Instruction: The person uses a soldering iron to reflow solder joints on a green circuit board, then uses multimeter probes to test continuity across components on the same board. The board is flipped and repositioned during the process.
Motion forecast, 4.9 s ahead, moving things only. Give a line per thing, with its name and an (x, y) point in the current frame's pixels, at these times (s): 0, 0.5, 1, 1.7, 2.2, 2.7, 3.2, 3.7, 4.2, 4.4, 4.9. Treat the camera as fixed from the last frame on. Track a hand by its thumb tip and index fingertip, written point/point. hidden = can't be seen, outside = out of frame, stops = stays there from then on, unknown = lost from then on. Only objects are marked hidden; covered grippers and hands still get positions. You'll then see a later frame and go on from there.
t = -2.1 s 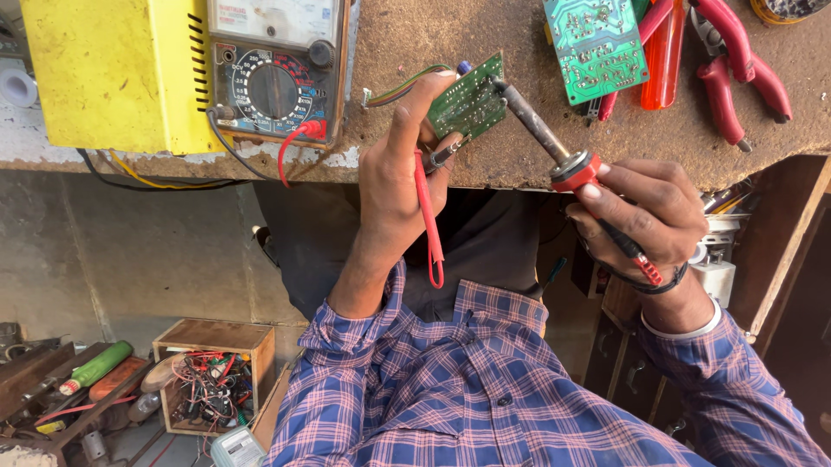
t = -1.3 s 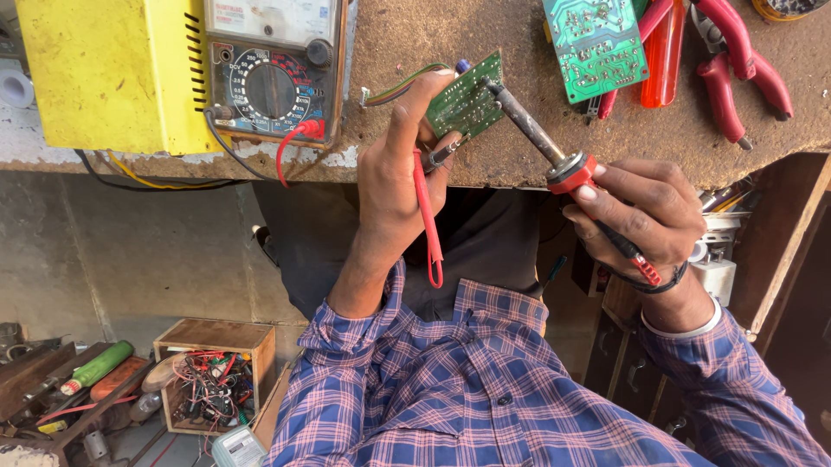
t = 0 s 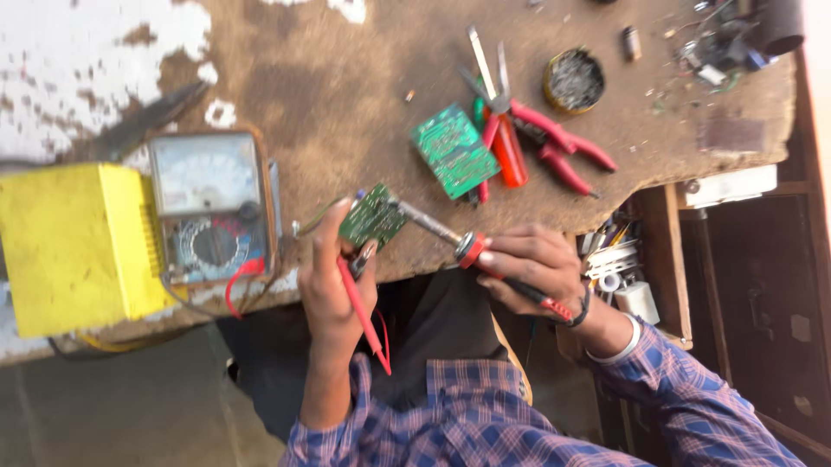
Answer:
green circuit board with ribbon cable: (373, 219) (377, 218) (376, 216) (356, 212) (351, 226) (369, 221) (357, 208) (338, 231) (351, 230) stops
red-handled soldering iron: (471, 249) (491, 258) (493, 258) (567, 236) (580, 234) (571, 234) (479, 236) (438, 264) (441, 259) (438, 262) (433, 261)
red multimeter probe: (360, 307) (360, 304) (358, 302) (328, 307) (295, 305) (338, 295) (348, 296) (312, 314) (326, 306) stops
black multimeter probe: (358, 263) (359, 265) (360, 265) (332, 271) (297, 284) (331, 258) (312, 265) (293, 271) (316, 270) stops
left hand: (374, 245)/(343, 201) (377, 245)/(344, 202) (377, 245)/(341, 203) (358, 237)/(300, 202) (314, 248)/(290, 221) (357, 229)/(324, 200) (335, 226)/(304, 197) (313, 248)/(280, 222) (348, 251)/(296, 215) stops
right hand: (483, 276)/(486, 255) (490, 280)/(494, 259) (489, 279)/(493, 254) (494, 268)/(501, 241) (500, 268)/(508, 242) (498, 266)/(505, 241) (489, 267)/(497, 241) (466, 280)/(471, 260) (469, 274)/(476, 256) (468, 276)/(475, 258) (463, 276)/(469, 260)

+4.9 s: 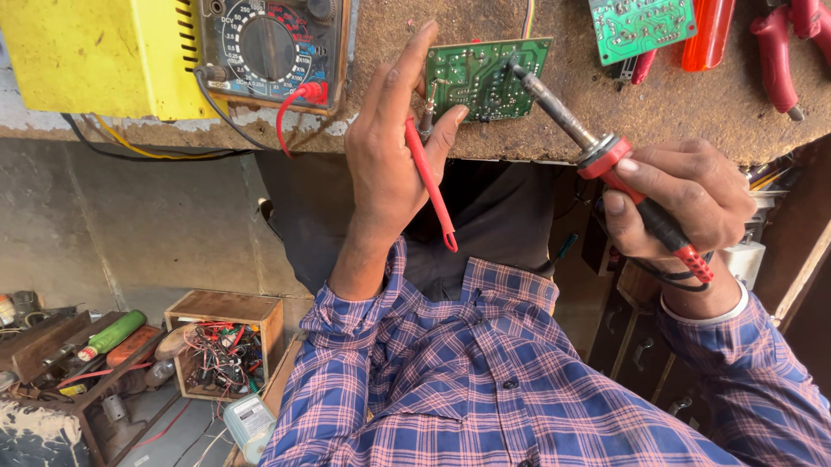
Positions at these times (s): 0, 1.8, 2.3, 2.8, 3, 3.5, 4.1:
green circuit board with ribbon cable: (484, 80) (493, 86) (504, 85) (510, 76) (508, 91) (505, 76) (501, 78)
red-handled soldering iron: (604, 156) hidden hidden hidden outside stops
red multimeter probe: (427, 176) (400, 205) (426, 195) (437, 191) (439, 201) (456, 201) (455, 200)
black multimeter probe: (426, 123) (416, 147) (439, 138) hidden hidden hidden hidden
left hand: (467, 110)/(421, 37) (434, 133)/(452, 98) (464, 117)/(468, 94) (476, 118)/(475, 98) (494, 132)/(488, 99) (498, 133)/(495, 108) (505, 135)/(489, 121)

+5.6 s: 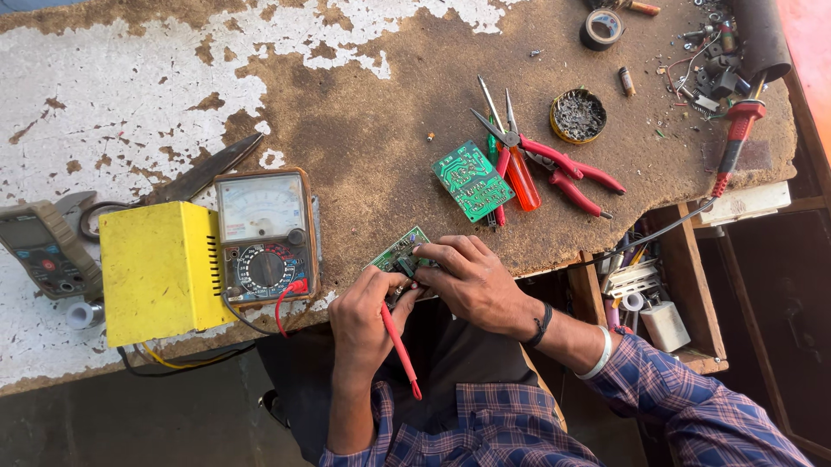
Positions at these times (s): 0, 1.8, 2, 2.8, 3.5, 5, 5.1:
red multimeter probe: (397, 341) (400, 344) (399, 344) (398, 345) (398, 336) (374, 344) (375, 334)
black multimeter probe: hidden hidden hidden hidden hidden (456, 240) (464, 279)
right hand: (433, 288)/(420, 273) (435, 289)/(423, 274) (436, 289)/(422, 273) (432, 287)/(423, 273) (439, 279)/(416, 261) (456, 271)/(436, 252) (475, 275)/(450, 251)

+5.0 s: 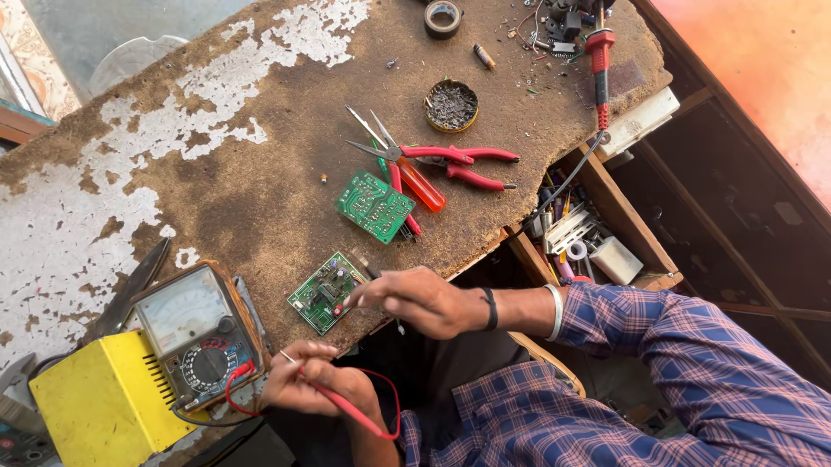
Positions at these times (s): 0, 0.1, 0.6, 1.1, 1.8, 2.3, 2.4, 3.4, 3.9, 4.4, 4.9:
red multimeter probe: (336, 400) (334, 390) (359, 406) (361, 381) (364, 398) (355, 404) (348, 392) (333, 391) (336, 381) (334, 395) (339, 383)
black multimeter probe: (377, 276) (394, 311) (414, 296) (405, 326) (406, 328) (411, 329) (415, 326) (424, 340) (427, 335) (419, 341) (418, 335)
left hand: (313, 365)/(292, 352) (316, 353)/(297, 340) (325, 353)/(330, 332) (341, 341)/(330, 332) (369, 367)/(351, 341) (376, 386)/(365, 336) (385, 371)/(358, 339) (369, 350)/(362, 362) (377, 357)/(361, 349) (365, 355)/(359, 373) (378, 353)/(359, 350)
right hand: (388, 304)/(361, 295) (402, 303)/(373, 289) (411, 296)/(359, 287) (373, 331)/(348, 318) (378, 346)/(349, 324) (379, 339)/(370, 328) (376, 333)/(372, 321) (383, 359)/(373, 338) (380, 344)/(372, 332) (379, 355)/(371, 340) (377, 343)/(372, 328)

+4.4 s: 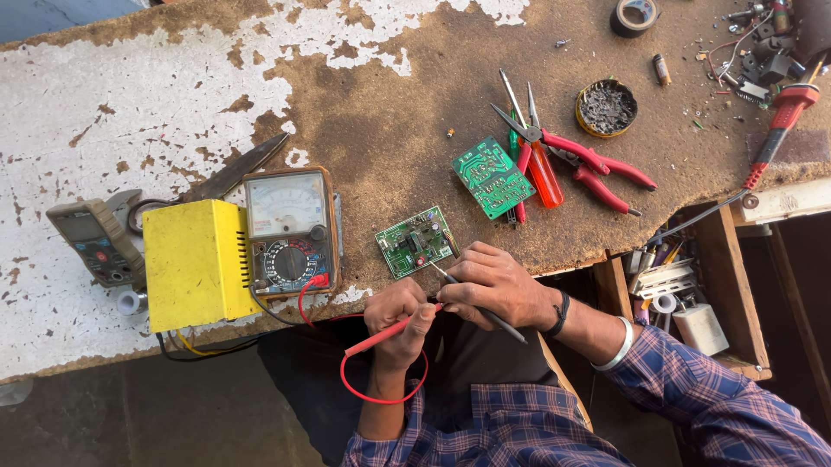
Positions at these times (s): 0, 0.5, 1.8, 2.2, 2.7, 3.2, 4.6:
red multimeter probe: (392, 331) (399, 322) (403, 324) (405, 328) (399, 314) (399, 318) (386, 300)
left hand: (435, 306)/(417, 321) (445, 310)/(426, 301) (448, 307)/(425, 308) (449, 306)/(423, 313) (443, 304)/(425, 292) (444, 303)/(438, 287) (440, 299)/(432, 286)
right hand: (445, 312)/(444, 295) (448, 300)/(450, 285) (448, 299)/(450, 283) (449, 299)/(449, 282) (449, 295)/(449, 282) (451, 294)/(449, 280) (445, 299)/(444, 284)

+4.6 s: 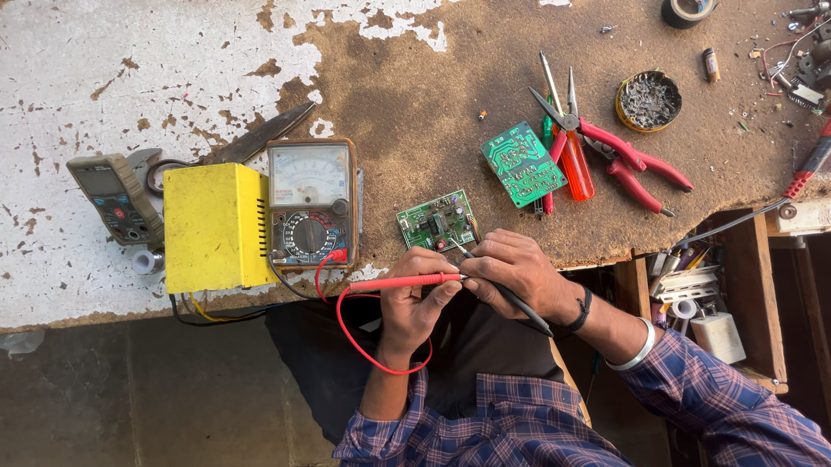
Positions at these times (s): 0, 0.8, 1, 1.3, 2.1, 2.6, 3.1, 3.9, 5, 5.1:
red multimeter probe: (405, 282) (397, 276) (397, 275) (398, 277) (401, 303) (407, 305) (415, 301) stops
left hand: (460, 285)/(452, 272) (450, 270)/(447, 259) (448, 270)/(447, 258) (451, 270)/(450, 260) (454, 281)/(439, 300) (462, 285)/(443, 295) (468, 289)/(450, 272) (465, 289)/(451, 280) (462, 278)/(451, 269) (462, 280)/(450, 271)
right hand: (464, 286)/(464, 271) (460, 285)/(457, 258) (461, 284)/(459, 257) (461, 276)/(460, 256) (461, 295)/(464, 280) (465, 291)/(462, 276) (471, 276)/(466, 268) (467, 275)/(463, 264) (467, 261)/(466, 237) (474, 271)/(471, 246)

